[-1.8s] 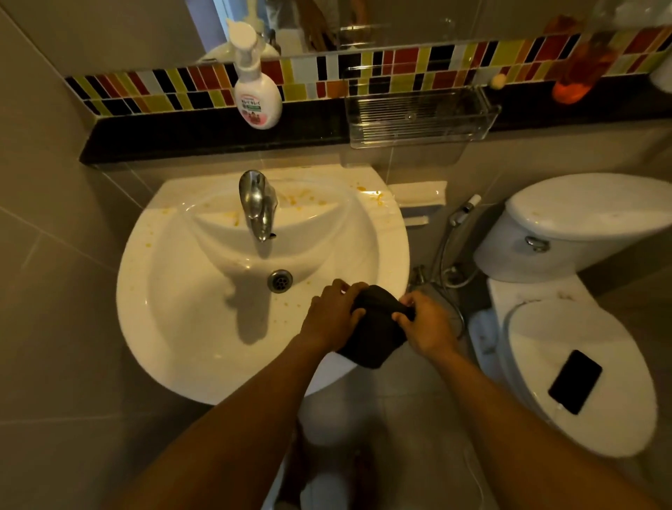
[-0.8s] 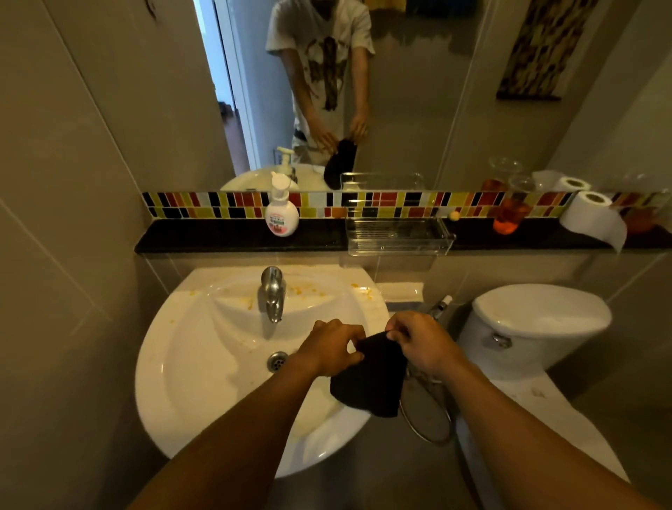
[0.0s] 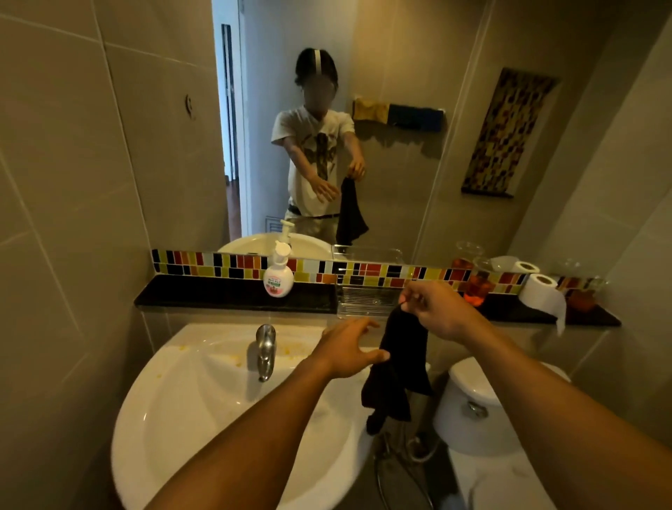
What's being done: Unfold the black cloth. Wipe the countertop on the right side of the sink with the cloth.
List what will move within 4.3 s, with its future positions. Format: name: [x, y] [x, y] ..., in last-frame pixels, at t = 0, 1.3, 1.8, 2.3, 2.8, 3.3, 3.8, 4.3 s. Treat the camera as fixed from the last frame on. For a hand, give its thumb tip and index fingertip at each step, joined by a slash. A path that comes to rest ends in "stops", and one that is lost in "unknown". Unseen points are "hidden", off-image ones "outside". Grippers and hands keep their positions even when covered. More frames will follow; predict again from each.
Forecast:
black cloth: [399, 363] [394, 376] [373, 404] [367, 441] [355, 440] [338, 435] [345, 405] [340, 354]
left hand: [389, 353]/[379, 324] [390, 331]/[382, 331] [319, 393]/[318, 387] [309, 401]/[311, 403] [311, 390]/[310, 384] [295, 367]/[292, 346] [281, 341]/[271, 324] [277, 336]/[271, 325]
right hand: [408, 309]/[399, 308] [431, 296]/[426, 298] [454, 397]/[453, 397] [437, 434]/[437, 436] [408, 412]/[407, 408] [336, 446]/[362, 416] [348, 404]/[369, 391] [324, 348]/[326, 331]

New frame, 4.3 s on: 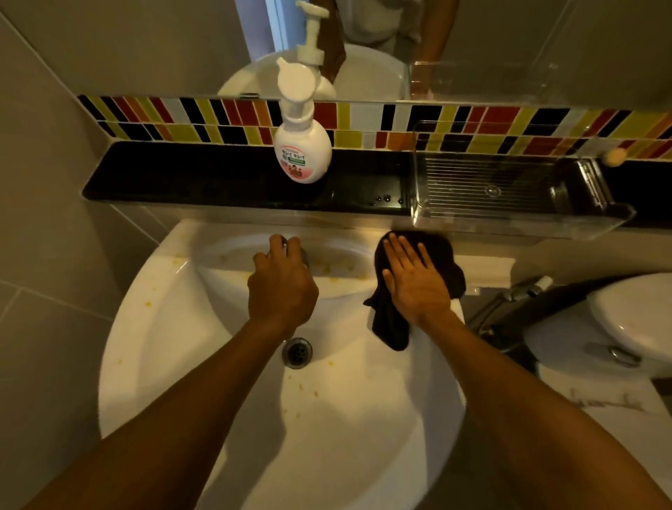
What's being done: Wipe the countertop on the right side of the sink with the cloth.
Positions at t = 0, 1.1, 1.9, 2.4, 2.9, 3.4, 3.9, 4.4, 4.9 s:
black cloth: [413, 282] [412, 291] [407, 388] [401, 269] [361, 270] [360, 271] [387, 284] [347, 270] [364, 274]
right hand: [386, 270]/[390, 240] [404, 281]/[408, 251] [423, 385]/[445, 355] [371, 263]/[368, 234] [304, 290]/[310, 265] [308, 294]/[316, 270] [402, 280]/[421, 253] [320, 267]/[307, 241] [344, 278]/[337, 257]

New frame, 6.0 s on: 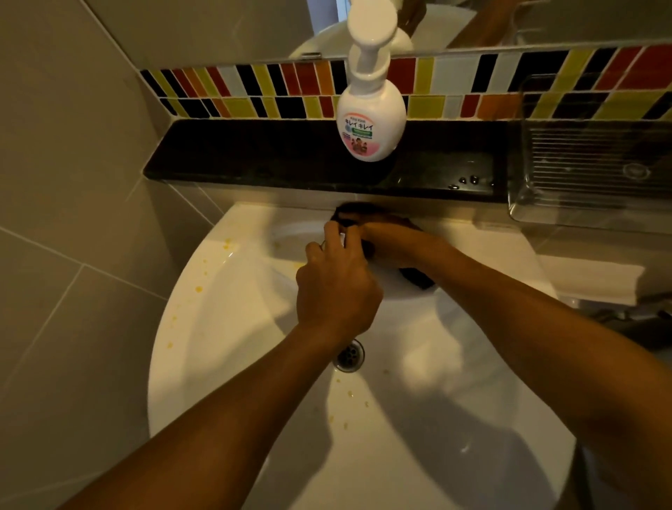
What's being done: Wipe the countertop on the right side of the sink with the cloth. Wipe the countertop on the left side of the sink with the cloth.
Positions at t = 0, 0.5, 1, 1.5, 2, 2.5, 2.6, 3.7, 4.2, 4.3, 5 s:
black cloth: [384, 233] [396, 256] [407, 302] [443, 404] [412, 453] outside outside outside [154, 451] [162, 444] [170, 412]
left hand: [364, 258]/[355, 234] [367, 254]/[357, 229] [391, 265]/[382, 230] [382, 255]/[348, 212] [357, 381]/[357, 337] [101, 425]/[117, 410] [5, 444]/[30, 415] outside [50, 445]/[62, 435] [63, 435]/[77, 426] [119, 435]/[134, 416]
right hand: [353, 244]/[346, 222] [370, 268]/[374, 246] [370, 325]/[372, 307] [447, 361]/[435, 326] [412, 392]/[391, 329] outside/[78, 432] outside/[31, 480] [148, 485]/[159, 462] [223, 373]/[221, 372] [221, 366]/[219, 358] [122, 438]/[143, 384]

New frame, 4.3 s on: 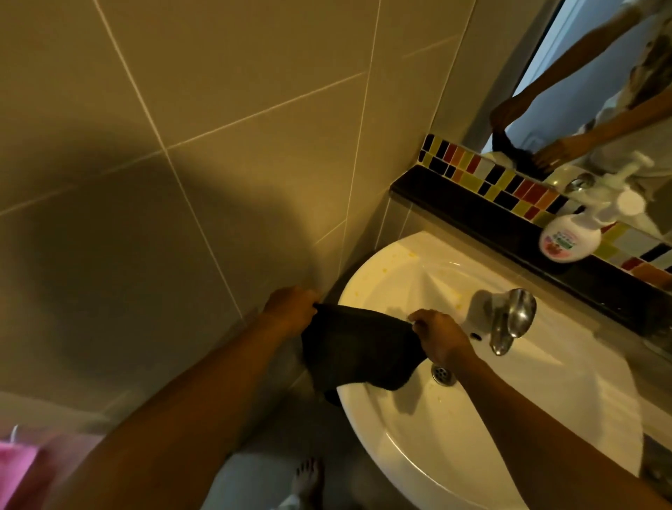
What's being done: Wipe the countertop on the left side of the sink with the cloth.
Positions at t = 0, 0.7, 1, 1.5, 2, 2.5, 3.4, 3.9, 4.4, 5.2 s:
black cloth: [359, 348] [354, 334] [362, 292] [405, 253] [394, 257] [449, 290] [449, 291] [407, 266] [446, 284] [450, 302]
left hand: [315, 308]/[314, 308] [316, 329]/[320, 323] [331, 303]/[331, 298] [361, 288]/[345, 275] stops
right hand: [418, 325]/[409, 319] [331, 331]/[340, 307] [349, 286]/[355, 268] [421, 252]/[435, 240] [404, 254]/[403, 238] [447, 311]/[472, 294] [444, 275]/[463, 264] [371, 255]/[367, 243] [447, 286]/[472, 280] [450, 290]/[471, 283]

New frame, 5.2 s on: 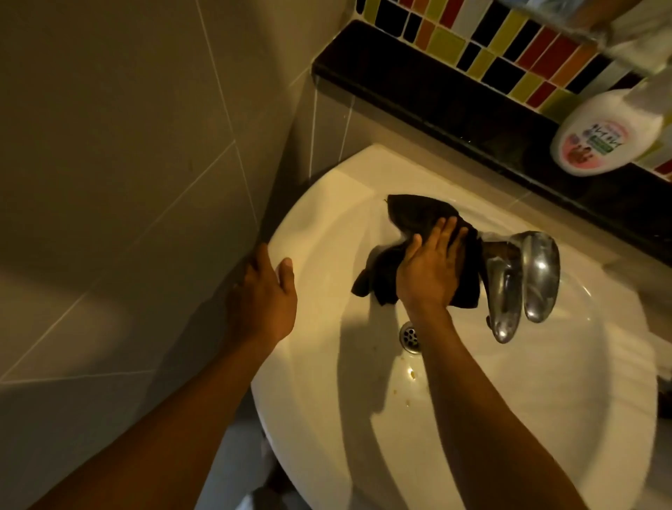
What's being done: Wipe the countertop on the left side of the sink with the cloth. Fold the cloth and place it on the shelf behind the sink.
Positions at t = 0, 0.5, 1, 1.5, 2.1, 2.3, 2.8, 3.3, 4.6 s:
black cloth: [420, 252] [399, 214] [385, 212] [333, 232] [309, 268] [309, 269] [333, 287] [491, 341] outside
left hand: [287, 259]/[260, 245] [284, 259]/[259, 244] [282, 254]/[261, 240] [211, 248]/[234, 261] [272, 252]/[255, 232] [270, 263]/[255, 236] [302, 246]/[307, 243] [480, 298]/[519, 279] outside
right hand: [420, 237]/[448, 220] [357, 170]/[369, 150] [374, 175]/[380, 150] [274, 246]/[269, 217] [325, 240]/[327, 204] [324, 245]/[330, 209] [354, 252]/[353, 230] [645, 268]/[631, 242] outside

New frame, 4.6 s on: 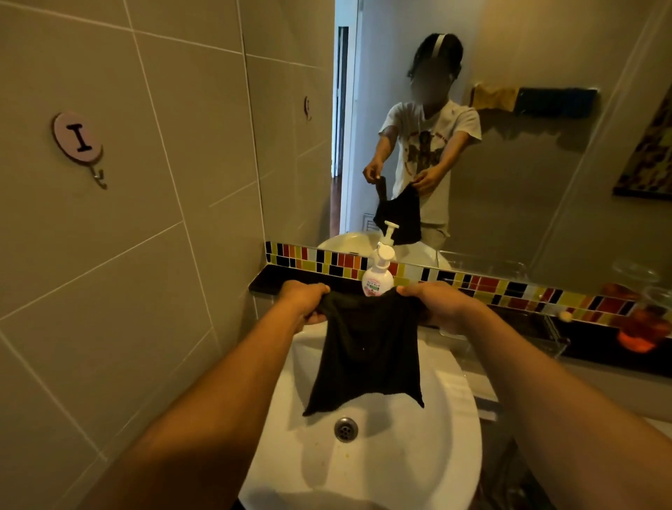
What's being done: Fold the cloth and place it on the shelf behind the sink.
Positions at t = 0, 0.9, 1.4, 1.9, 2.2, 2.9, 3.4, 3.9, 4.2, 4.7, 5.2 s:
black cloth: [368, 347] [358, 342] [390, 327] [382, 307] [364, 307] [394, 343] [422, 352] [450, 363] [469, 341] [492, 298] [483, 294]
left hand: [328, 290]/[324, 291] [360, 271]/[364, 273] [364, 298]/[359, 294] [370, 248]/[371, 243] [369, 212]/[367, 205] [342, 291]/[338, 296] [399, 339]/[384, 322] [443, 318]/[439, 308] [452, 314]/[452, 311] [476, 265]/[473, 267] [466, 283]/[465, 283]
right hand: [400, 291]/[399, 294] [369, 291]/[357, 286] [403, 263]/[390, 266] [441, 255]/[437, 249] [402, 273]/[411, 257] [406, 287]/[402, 284] [438, 327]/[434, 301] [488, 351]/[479, 333] [504, 325]/[499, 328] [531, 278]/[527, 285] [512, 297]/[505, 297]

